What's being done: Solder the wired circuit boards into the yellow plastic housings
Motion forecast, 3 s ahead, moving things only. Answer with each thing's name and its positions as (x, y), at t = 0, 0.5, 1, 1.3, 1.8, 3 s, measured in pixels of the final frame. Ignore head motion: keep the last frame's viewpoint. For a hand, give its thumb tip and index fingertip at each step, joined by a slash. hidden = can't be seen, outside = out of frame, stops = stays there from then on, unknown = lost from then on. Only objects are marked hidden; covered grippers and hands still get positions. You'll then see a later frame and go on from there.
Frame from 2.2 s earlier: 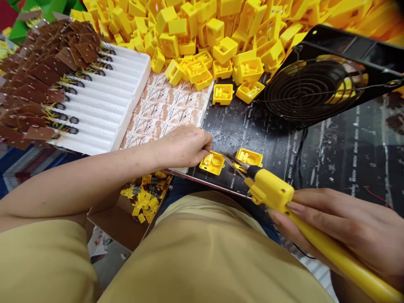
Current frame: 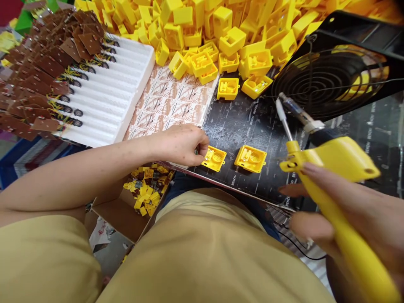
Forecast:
yellow soldering gun: (331, 164) (319, 157) (286, 141) (274, 141) (280, 141) (271, 146)
yellow plastic housing: (251, 159) (251, 159) (245, 154) (243, 149) (246, 145) (233, 162)
wired circuit board: (199, 150) (190, 146) hidden hidden hidden hidden
left hand: (197, 156)/(199, 160) (194, 159)/(205, 139) (143, 164)/(152, 158) outside (202, 29)/outside (225, 175)/(234, 139)
right hand: (309, 224)/(315, 176) (276, 179)/(274, 166) (249, 166)/(254, 156) (250, 159)/(249, 149) (251, 157)/(251, 147) (242, 172)/(243, 154)

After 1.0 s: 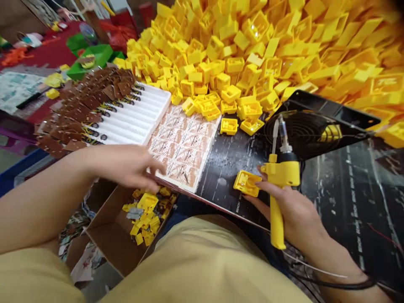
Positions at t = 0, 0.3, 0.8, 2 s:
yellow soldering gun: (282, 174) (272, 173) (277, 173) (270, 177)
yellow plastic housing: (247, 183) (246, 178) (248, 175) (238, 189)
left hand: (159, 186)/(165, 181) (176, 55)/(162, 63) (210, 85)/(199, 66) (230, 201)/(237, 168)
right hand: (252, 194)/(256, 185) (253, 187)/(251, 179) (253, 185)/(253, 177) (246, 200)/(246, 183)

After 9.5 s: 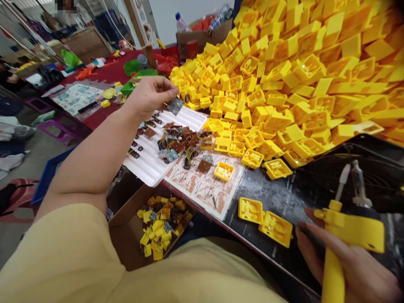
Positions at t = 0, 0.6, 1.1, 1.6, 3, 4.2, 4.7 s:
yellow soldering gun: (348, 231) (280, 198) hidden hidden (361, 270) (319, 270) (329, 255)
wired circuit board: (175, 105) (221, 200) hidden hidden (228, 202) hidden hidden
left hand: (182, 92)/(176, 95) (232, 195)/(232, 196) (243, 207)/(242, 210) (242, 210)/(240, 213) (233, 194)/(227, 191) (247, 204)/(244, 207) (246, 205)/(244, 210)
right hand: (297, 232)/(304, 214) (255, 223)/(258, 208) unknown

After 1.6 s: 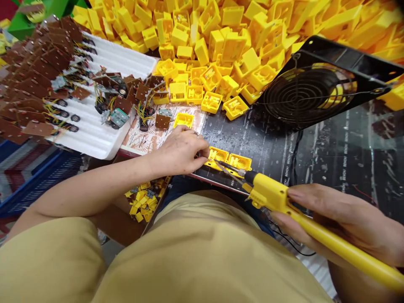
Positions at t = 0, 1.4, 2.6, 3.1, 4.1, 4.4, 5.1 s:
yellow soldering gun: hidden (288, 171) (258, 182) (266, 167) (282, 138) (306, 141) (331, 144)
wired circuit board: (162, 122) (162, 122) (162, 122) (162, 122) (189, 63) (247, 149) (272, 153)
left hand: (203, 156)/(202, 160) (186, 141)/(183, 142) (206, 150)/(205, 154) (206, 151)/(205, 157) (188, 72)/(175, 76) (250, 132)/(233, 148) (232, 171)/(258, 175)

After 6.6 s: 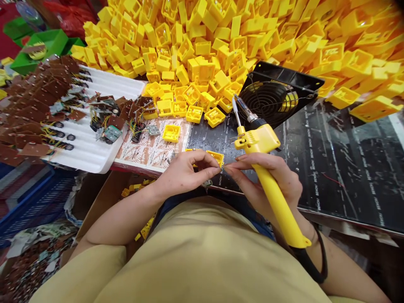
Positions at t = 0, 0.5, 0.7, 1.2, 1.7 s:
yellow soldering gun: (259, 141) (277, 169) (282, 177) (250, 178) (281, 168)
left hand: (220, 168)/(218, 170) (200, 152)/(201, 153) (201, 154)/(201, 154) stops

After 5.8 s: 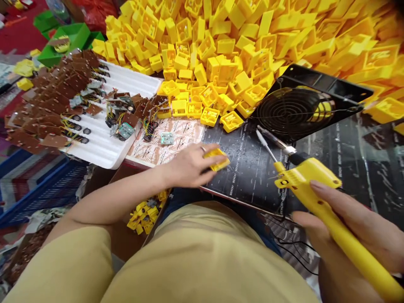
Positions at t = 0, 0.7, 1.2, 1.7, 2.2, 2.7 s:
yellow soldering gun: hidden (278, 164) (257, 161) (265, 157) (261, 149) (256, 145)
yellow plastic housing: (217, 158) (247, 175) (228, 177) stops
yellow plastic housing: (232, 121) (214, 159) (207, 171) (204, 168) stops
wired circuit board: (167, 139) (167, 139) (167, 139) (150, 105) (218, 156) (221, 163)
left hand: (213, 168)/(221, 152) (213, 165)/(208, 163) (205, 178)/(208, 159) (151, 109)/(155, 110) (216, 165)/(228, 146) (205, 163)/(214, 148)

